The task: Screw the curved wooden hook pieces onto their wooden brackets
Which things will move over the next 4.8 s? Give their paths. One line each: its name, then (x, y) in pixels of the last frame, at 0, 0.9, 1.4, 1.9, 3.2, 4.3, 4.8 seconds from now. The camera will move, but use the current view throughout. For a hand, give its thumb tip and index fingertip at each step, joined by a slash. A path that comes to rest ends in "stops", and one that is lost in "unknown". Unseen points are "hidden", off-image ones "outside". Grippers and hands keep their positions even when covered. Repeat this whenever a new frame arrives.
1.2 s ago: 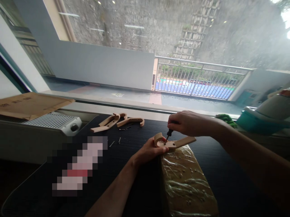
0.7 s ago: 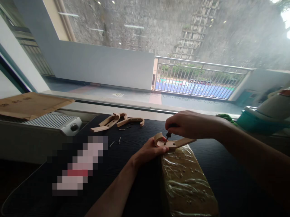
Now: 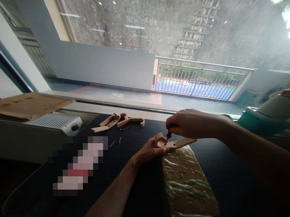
right hand: (173, 130)/(172, 134) (169, 130)/(170, 133) (171, 130)/(171, 133) (166, 126)/(173, 131) (168, 126)/(171, 130) (170, 127)/(171, 130) (168, 126)/(172, 130)

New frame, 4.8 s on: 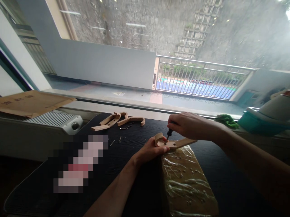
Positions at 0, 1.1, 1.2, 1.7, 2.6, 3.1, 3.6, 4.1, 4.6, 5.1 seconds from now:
left hand: (170, 148)/(167, 142) (170, 148)/(167, 143) (170, 148)/(167, 142) (170, 149)/(167, 142) (170, 148)/(167, 142) (168, 147)/(167, 140) (172, 139)/(166, 128) (169, 140)/(168, 128) (168, 139)/(164, 120) (168, 140)/(166, 121)
right hand: (169, 125)/(173, 129) (171, 128)/(172, 131) (172, 128)/(173, 132) (168, 125)/(174, 129) (170, 126)/(172, 130) (167, 121)/(175, 129) (171, 119)/(175, 129) (193, 145)/(185, 135) (181, 136)/(177, 131) (169, 157)/(165, 150)

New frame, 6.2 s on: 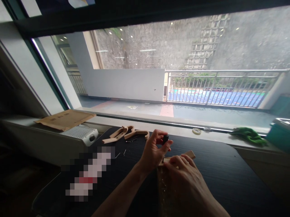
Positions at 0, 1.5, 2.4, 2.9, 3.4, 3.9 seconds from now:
left hand: (172, 143)/(167, 137) (169, 144)/(168, 137) (171, 145)/(171, 138) (170, 145)/(171, 134) (170, 146)/(174, 139) (172, 148)/(174, 136)
right hand: (168, 174)/(166, 173) (169, 177)/(165, 173) (183, 139)/(183, 149) stops

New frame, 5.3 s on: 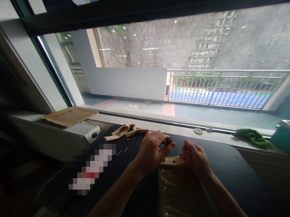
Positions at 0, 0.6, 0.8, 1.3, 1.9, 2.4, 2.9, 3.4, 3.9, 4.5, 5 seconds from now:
black-handled screwdriver: (168, 143) (162, 144) (163, 143) (163, 147) (163, 151) (164, 139) (163, 145) (167, 143) (165, 151) (164, 151) (163, 148)
left hand: (175, 144)/(171, 145) (167, 138)/(169, 139) (167, 139)/(168, 134) (174, 133)/(168, 138) (171, 139)/(168, 143) (170, 139)/(167, 138) (169, 143)/(169, 142) (171, 151)/(170, 155) (163, 168)/(164, 159) stops
right hand: (185, 140)/(185, 150) (186, 140)/(185, 150) (186, 140)/(185, 150) (186, 140)/(185, 151) (186, 141)/(185, 151) (186, 141)/(185, 150) (186, 141)/(185, 150) (175, 143)/(170, 134) (171, 148)/(169, 155) (163, 146)/(167, 149) (161, 140)/(168, 146)

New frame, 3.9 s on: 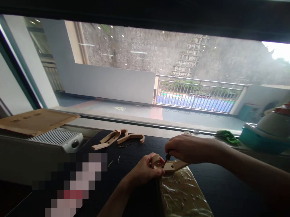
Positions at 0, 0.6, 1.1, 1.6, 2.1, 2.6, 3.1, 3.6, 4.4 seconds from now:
black-handled screwdriver: (168, 157) (166, 156) (164, 154) (162, 159) (164, 157) stops
right hand: (173, 153)/(172, 161) (166, 152)/(169, 155) (162, 145)/(169, 151) (163, 152)/(167, 158) (166, 153)/(168, 157) (165, 151)/(171, 154) (164, 149)/(169, 155) (167, 156)/(171, 162) (169, 155)/(170, 158)

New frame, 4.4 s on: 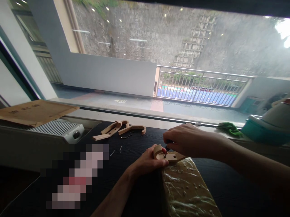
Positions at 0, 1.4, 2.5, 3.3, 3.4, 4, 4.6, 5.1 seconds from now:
right hand: (172, 145)/(173, 149) (176, 146)/(175, 152) (169, 138)/(173, 142) (169, 138)/(174, 143) (169, 139)/(175, 143) (167, 136)/(174, 141) (170, 141)/(174, 147) (169, 146)/(174, 149)

